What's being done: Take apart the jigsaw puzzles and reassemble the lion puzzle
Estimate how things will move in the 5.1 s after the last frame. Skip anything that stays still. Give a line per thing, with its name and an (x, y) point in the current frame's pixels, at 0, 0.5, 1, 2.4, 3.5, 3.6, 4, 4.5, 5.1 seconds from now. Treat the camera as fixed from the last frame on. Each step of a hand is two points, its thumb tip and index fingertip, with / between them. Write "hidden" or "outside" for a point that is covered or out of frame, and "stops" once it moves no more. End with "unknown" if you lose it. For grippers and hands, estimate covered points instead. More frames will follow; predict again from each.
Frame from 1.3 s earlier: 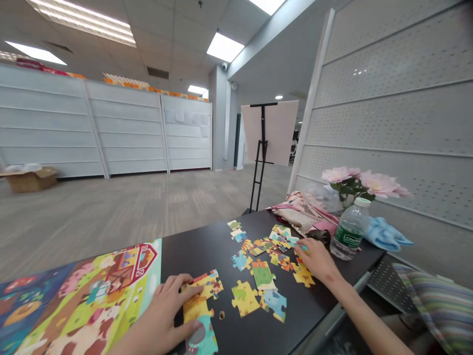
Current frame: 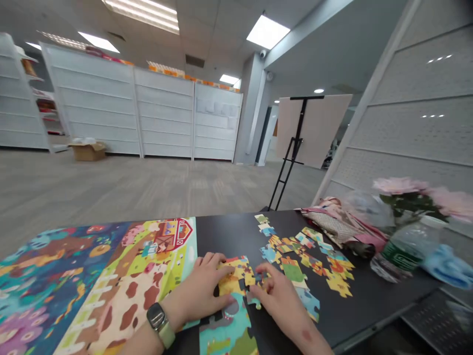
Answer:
left hand: (234, 301)/(238, 273) (237, 303)/(253, 276) (237, 299)/(250, 287) (209, 242)/(218, 239) (224, 331)/(228, 313) (222, 324)/(230, 315) (221, 345)/(229, 309) (230, 346)/(238, 311) (235, 330)/(237, 312)
right hand: (254, 286)/(254, 279) (250, 286)/(246, 276) (262, 303)/(248, 274) (282, 258)/(277, 252) (259, 348)/(239, 315) (257, 352)/(239, 315) outside/(241, 318) (284, 249)/(278, 237) (293, 249)/(285, 241)

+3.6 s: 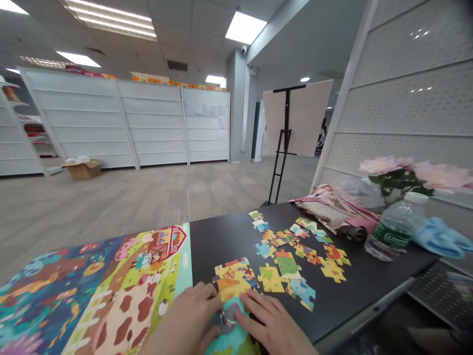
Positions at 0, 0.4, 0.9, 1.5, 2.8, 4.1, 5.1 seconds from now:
orange striped puzzle piece: (269, 236) (269, 236) (269, 236) (269, 236) (271, 232) (280, 230) (280, 230)
left hand: (216, 325)/(223, 315) (218, 345)/(225, 309) (227, 345)/(231, 309) (230, 329)/(231, 311) (219, 278)/(220, 274) (220, 287)/(224, 287) (224, 311)/(220, 284)
right hand: (251, 347)/(232, 314) outside/(233, 317) (276, 242)/(271, 230) (285, 241)/(278, 233) (275, 238)/(269, 222) (300, 286)/(289, 270) (295, 294)/(283, 287)

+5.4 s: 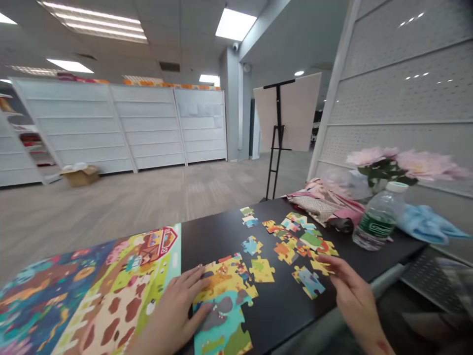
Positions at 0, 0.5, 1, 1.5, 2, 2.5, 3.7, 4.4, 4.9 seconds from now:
green tree corner puzzle piece: (247, 211) (247, 211) (247, 211) (247, 211) (247, 211) (247, 211) (240, 205) (198, 254) (200, 254)
light blue and yellow puzzle piece: (308, 281) (308, 281) (291, 318) (284, 264) stops
yellow patterned puzzle piece: (323, 263) (323, 263) (323, 263) (323, 263) (319, 280) (287, 259) hidden (303, 267) (303, 267)
left hand: (209, 303)/(213, 283) (210, 303)/(213, 285) (209, 302)/(212, 285) (209, 302)/(213, 286) (209, 302)/(214, 284) (208, 302)/(213, 285) (174, 270)/(183, 267) (197, 270)/(204, 263) (200, 273)/(201, 268)
right hand: (331, 274)/(317, 262) (322, 325)/(306, 289) (309, 310)/(304, 307) (301, 271)/(293, 262) (330, 292)/(326, 282) (279, 260)/(274, 254) (235, 207)/(238, 206) (205, 254)/(203, 251) (269, 213)/(263, 212)

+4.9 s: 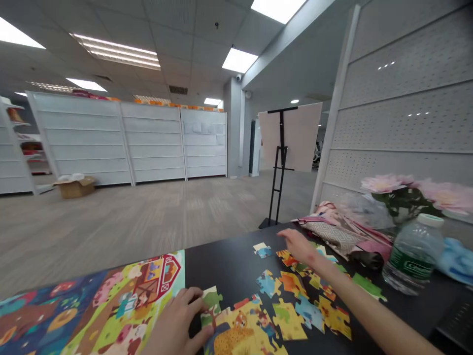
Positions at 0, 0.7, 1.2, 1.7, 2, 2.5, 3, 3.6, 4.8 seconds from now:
blue and cream edge puzzle piece: (262, 250) (262, 250) (262, 250) (262, 250) (262, 250) (262, 250) (262, 250) (262, 250) (259, 262)
blue elephant puzzle piece: (268, 284) (268, 284) (268, 284) (268, 284) (268, 284) (268, 284) (268, 284) (276, 253) (272, 268)
orange striped puzzle piece: (285, 256) (285, 256) (285, 256) (285, 256) (284, 256) (265, 282) (279, 282) (296, 281) (296, 281)
green, cream and red puzzle piece: hidden (252, 276) (219, 295) (223, 288) stops
left hand: (209, 325)/(210, 316) (208, 329)/(208, 314) (208, 330)/(206, 312) (212, 332)/(226, 310) (218, 333)/(226, 309) (207, 322)/(218, 300) (208, 321)/(218, 301) (209, 322)/(219, 301) (207, 326)/(219, 302)
right hand: (284, 242)/(276, 240) (255, 264)/(246, 262) (224, 295)/(212, 287) (244, 273)/(237, 275) (290, 260)/(278, 247) (265, 283)/(257, 278) (284, 265)/(277, 265) (276, 246)/(280, 242) (259, 255)/(261, 254)

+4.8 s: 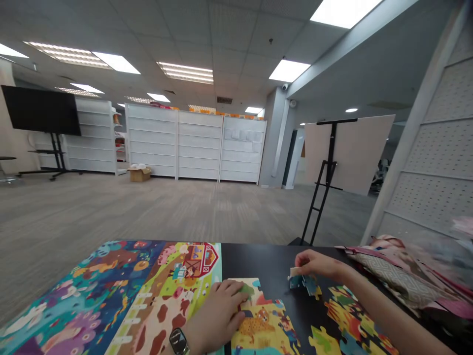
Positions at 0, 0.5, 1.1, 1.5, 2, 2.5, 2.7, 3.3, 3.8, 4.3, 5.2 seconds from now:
blue and cream edge puzzle piece: (296, 277) (269, 286) (294, 299) (289, 295) (283, 296) (282, 294) (282, 288) stops
blue elephant puzzle piece: (312, 286) (312, 286) (312, 286) (312, 286) (312, 286) (312, 286) (312, 286) (299, 287) (302, 281) (309, 292) (294, 304)
right hand: (297, 271)/(298, 271) (273, 281)/(270, 279) (293, 287)/(291, 288) (290, 289)/(288, 288) (286, 288)/(285, 287) (291, 281)/(287, 278) (316, 274)/(304, 269) (293, 303)/(286, 287) (298, 287)/(288, 273) (315, 307)/(304, 286) (296, 307)/(295, 300)

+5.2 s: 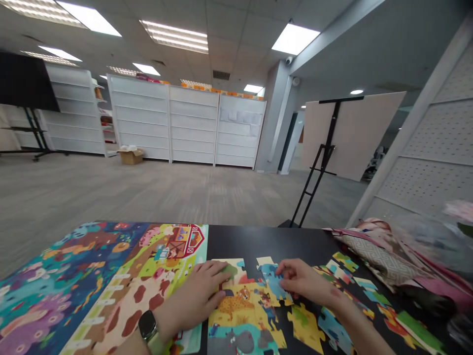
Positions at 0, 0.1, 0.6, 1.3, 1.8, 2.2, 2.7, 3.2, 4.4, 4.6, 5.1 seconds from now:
blue elephant puzzle piece: (277, 283) (278, 283) (277, 284) (276, 281) (277, 293) stops
cream, teal and orange puzzle piece: (338, 270) (338, 270) (338, 270) (338, 270) (338, 270) (338, 270) (337, 273) (303, 251) (247, 264) (249, 270) (252, 267)
left hand: (224, 293)/(236, 279) (225, 293)/(236, 279) (224, 292)/(237, 277) (223, 292)/(235, 278) (276, 310)/(285, 292) (275, 310)/(283, 297) (273, 314)/(281, 298) (250, 274)/(258, 270) (236, 270)/(246, 262) (239, 278)/(249, 273) (238, 277)/(247, 257)
right hand: (279, 286)/(279, 279) (280, 287)/(279, 280) (282, 287)/(280, 282) (276, 291)/(271, 273) (312, 250)/(301, 244) (353, 279)/(337, 263) (349, 288)/(330, 265) (306, 253)/(296, 243) (256, 267)/(250, 259) (256, 275)/(252, 263) (258, 261)/(253, 257)

